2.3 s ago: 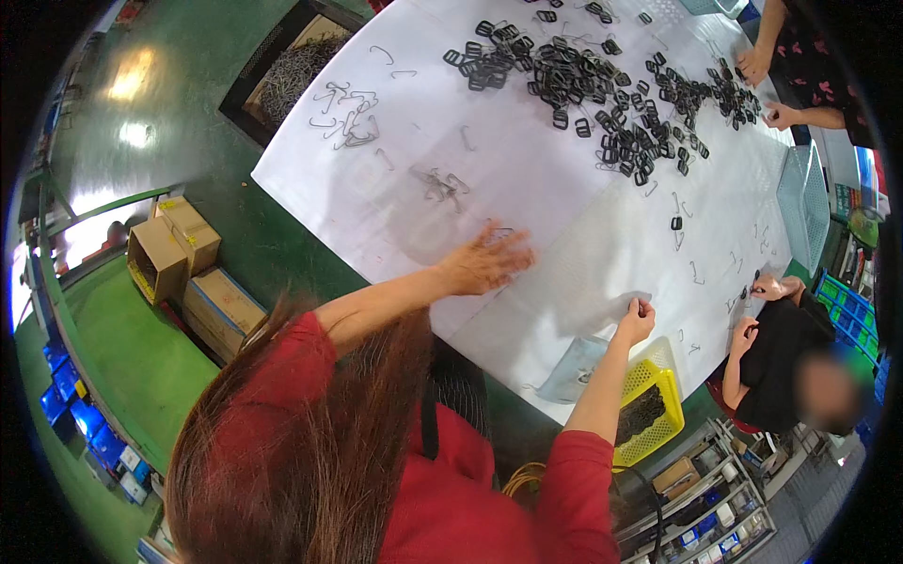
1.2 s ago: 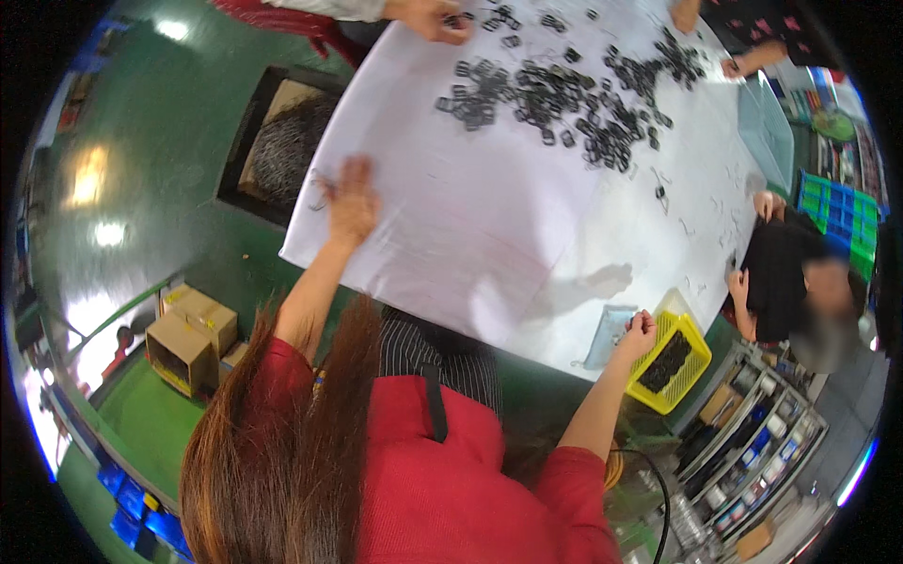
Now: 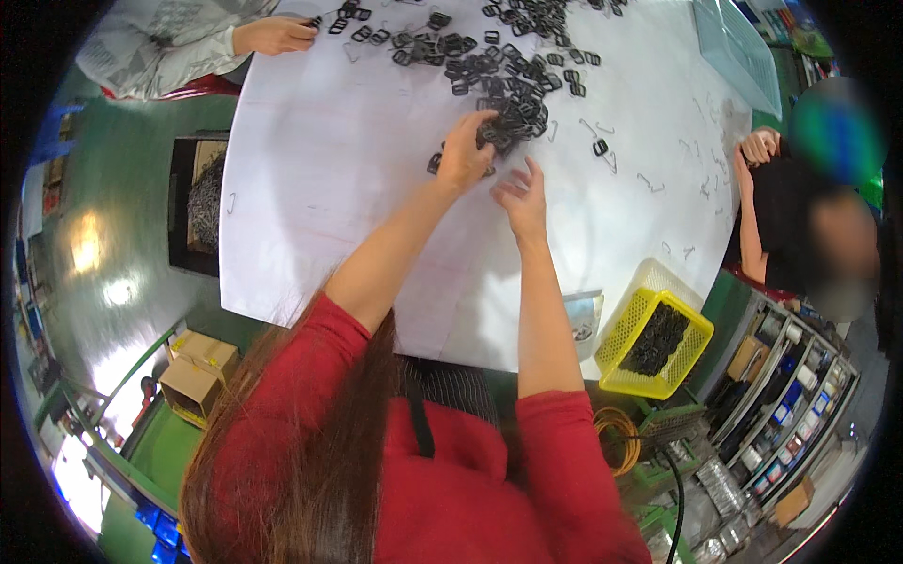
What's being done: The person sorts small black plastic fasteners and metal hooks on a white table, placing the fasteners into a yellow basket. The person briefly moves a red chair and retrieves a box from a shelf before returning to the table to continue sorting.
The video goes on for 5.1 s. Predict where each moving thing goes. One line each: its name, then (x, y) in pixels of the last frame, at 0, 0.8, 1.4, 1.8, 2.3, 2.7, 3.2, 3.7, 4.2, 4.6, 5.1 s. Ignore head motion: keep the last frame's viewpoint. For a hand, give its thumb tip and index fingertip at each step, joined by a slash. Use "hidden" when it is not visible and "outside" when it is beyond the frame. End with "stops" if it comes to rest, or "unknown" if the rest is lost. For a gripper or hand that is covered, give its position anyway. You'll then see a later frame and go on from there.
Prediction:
handful of black plastic buckles: (497, 134) (504, 167) (592, 238) (564, 185) (574, 229) (573, 239) (581, 207) (559, 236) (563, 257) (560, 251) (552, 218)
handful of black plastic buckles: hidden hidden hidden hidden hidden (454, 171) (490, 201) (520, 229) (546, 254) (509, 231) (436, 152)
left hand: (495, 145)/(495, 117) (482, 178)/(488, 154) (474, 179)/(475, 182) (510, 178)/(497, 164) (482, 191)/(477, 183) (472, 150)/(475, 158) (511, 194)/(499, 182) (522, 201)/(515, 191) (550, 262)/(549, 245) (518, 231)/(505, 227) (453, 132)/(458, 134)
right hand: (497, 189)/(519, 160) (520, 174)/(534, 154) (584, 241)/(585, 233) (558, 187)/(564, 181) (567, 219)/(569, 217) (574, 219)/(568, 215) (585, 211)/(587, 210) (543, 234)/(552, 229) (562, 260)/(569, 262) (557, 253)/(558, 258) (555, 191)/(546, 189)

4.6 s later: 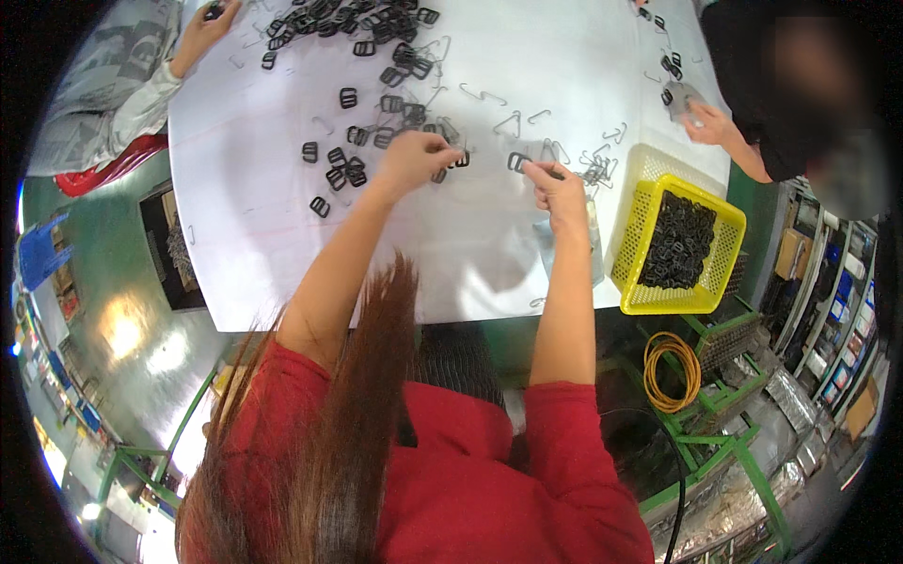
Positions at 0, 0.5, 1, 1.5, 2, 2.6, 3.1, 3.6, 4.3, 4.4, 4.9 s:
handful of black plastic buckles: (528, 165) (491, 127) (446, 91) (485, 68) (451, 82) (434, 95) (371, 128) (369, 162) (396, 170) (392, 180) (392, 236)
handful of black plastic buckles: (454, 159) (335, 109) (310, 104) (337, 93) (364, 91) (348, 107) (284, 159) (285, 184) (297, 189) (300, 179) (287, 185)
left hand: (461, 156)/(451, 158) (342, 83)/(352, 83) (331, 94)/(321, 94) (346, 66)/(357, 68) (374, 85)/(368, 88) (352, 100)/(343, 106) (288, 129)/(298, 135) (292, 161)/(303, 166) (303, 184)/(307, 183) (309, 176)/(307, 180) (300, 178)/(298, 184)
right hand: (523, 167)/(529, 174) (479, 97)/(474, 99) (443, 89)/(453, 96) (475, 69)/(493, 74) (420, 87)/(436, 91) (433, 96)/(441, 101) (371, 128)/(368, 114) (370, 172)/(361, 154) (392, 179)/(393, 165) (382, 190)/(392, 181) (377, 227)/(384, 231)

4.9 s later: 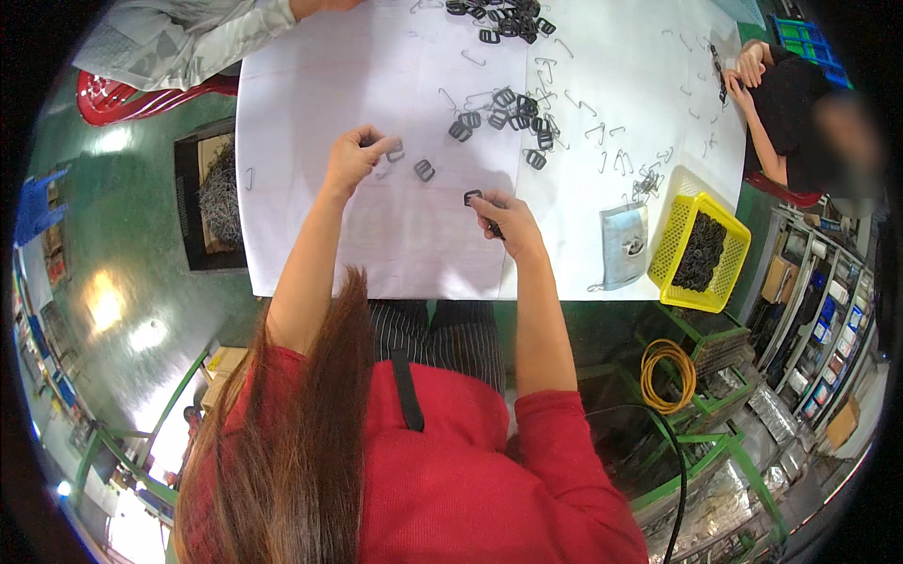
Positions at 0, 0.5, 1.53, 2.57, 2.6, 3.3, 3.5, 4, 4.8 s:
handful of black plastic buckles: (484, 211) (631, 257) hidden hidden hidden hidden hidden hidden hidden
handful of black plastic buckles: (378, 144) (515, 194) hidden hidden hidden hidden hidden hidden hidden
handful of black plastic buckles: hidden hidden (544, 147) (547, 120) (552, 123) (569, 151) (564, 158) (532, 154) (545, 174)
left hand: (397, 139)/(389, 146) (532, 194)/(523, 191) (461, 116)/(464, 106) (479, 141)/(462, 131) (482, 142)/(464, 134) (412, 100)/(411, 111) (446, 114)/(433, 114) (418, 119)/(418, 119) (451, 159)/(440, 156)
right hand: (473, 201)/(475, 206) (629, 239)/(623, 237) (544, 141)/(546, 130) (543, 121)/(548, 126) (553, 127)/(556, 131) (555, 144)/(553, 138) (547, 159)/(551, 156) (519, 161)/(520, 157) (557, 148)/(535, 149)

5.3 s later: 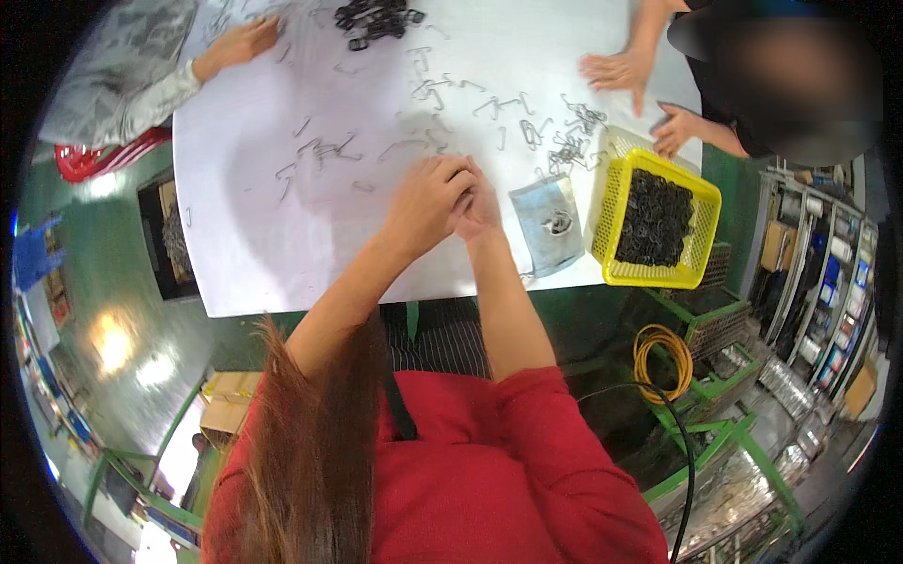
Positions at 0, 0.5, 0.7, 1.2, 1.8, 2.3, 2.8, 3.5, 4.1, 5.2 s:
light blue flat packet: (547, 224) (547, 224) (549, 221) (554, 242) (554, 224) (567, 180) stops
pile of metal hooks: (571, 145) (571, 145) (571, 145) (571, 145) (378, 103) (279, 157) (279, 157) (269, 182) hidden hidden
handful of black plastic buckles: (463, 197) (656, 242) hidden hidden hidden hidden hidden hidden hidden hidden
left hand: (467, 194)/(471, 185) (504, 228)/(492, 214) (527, 222)/(501, 213) (519, 223)/(521, 211) (429, 80)/(417, 53) (467, 198)/(474, 168) (341, 71)/(324, 50) (257, 214)/(232, 198) (282, 236)/(264, 217) (315, 108)/(300, 87)
right hand: (477, 154)/(449, 157) (652, 239)/(655, 238) (638, 247)/(658, 242) (530, 267)/(582, 233) (534, 254)/(580, 213) (431, 66)/(436, 37) (432, 99)/(426, 89) (268, 162)/(273, 126) (164, 208)/(159, 189) (394, 83)/(390, 63)

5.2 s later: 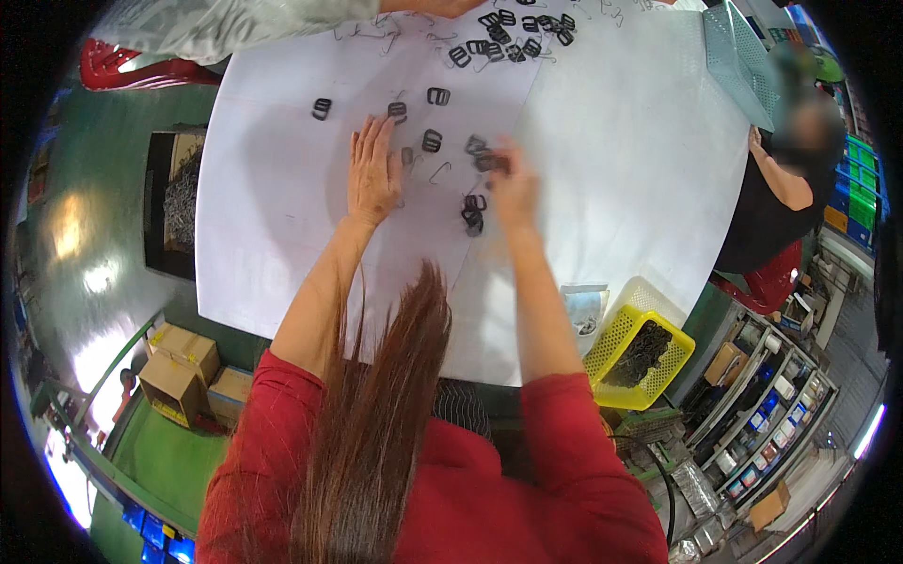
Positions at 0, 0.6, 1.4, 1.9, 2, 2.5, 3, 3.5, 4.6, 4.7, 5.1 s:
handful of black plastic buckles: (488, 161) (514, 184) (546, 215) hidden hidden hidden (447, 136) (441, 117) (524, 220) (550, 262) (505, 265)
handful of black plastic buckles: hidden (428, 92) (498, 137) (503, 179) (501, 163) (474, 203) (305, 108) (333, 139) (466, 214) (463, 217) (449, 230)
left hand: (397, 152)/(392, 120) (429, 86)/(433, 82) (497, 144)/(493, 130) (526, 174)/(519, 170) (526, 177)/(506, 164) (490, 210)/(493, 203) (322, 105)/(298, 108) (354, 134)/(354, 137) (479, 225)/(463, 207) (474, 229)/(461, 210) (462, 236)/(449, 224)
right hand: (487, 166)/(492, 141) (585, 196)/(585, 196) (546, 203)/(549, 205) (581, 199)/(574, 196) (572, 199)/(577, 198) (558, 221)/(549, 220) (431, 137)/(442, 141) (424, 94)/(428, 96) (517, 223)/(517, 222) (556, 246)/(547, 240) (489, 268)/(503, 263)

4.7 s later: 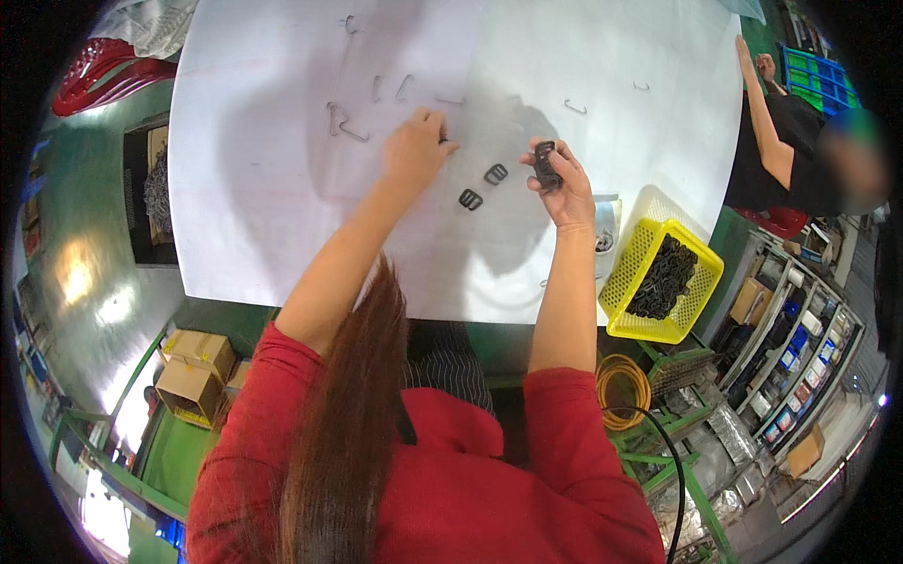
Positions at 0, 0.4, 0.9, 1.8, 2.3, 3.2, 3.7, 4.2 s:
handful of black plastic buckles: (545, 165) (497, 183) (592, 261) hidden hidden hidden hidden hidden
handful of black plastic buckles: (442, 137) (427, 151) (555, 209) hidden hidden hidden hidden hidden
left hand: (456, 148)/(439, 130) (443, 155)/(427, 144) (572, 211)/(561, 213) unknown
right hand: (548, 145)/(537, 143) (481, 188)/(495, 182) (584, 259)/(587, 251) (559, 16)/(588, 6) (518, 69)/(535, 43) (581, 72)/(614, 59) outside outside

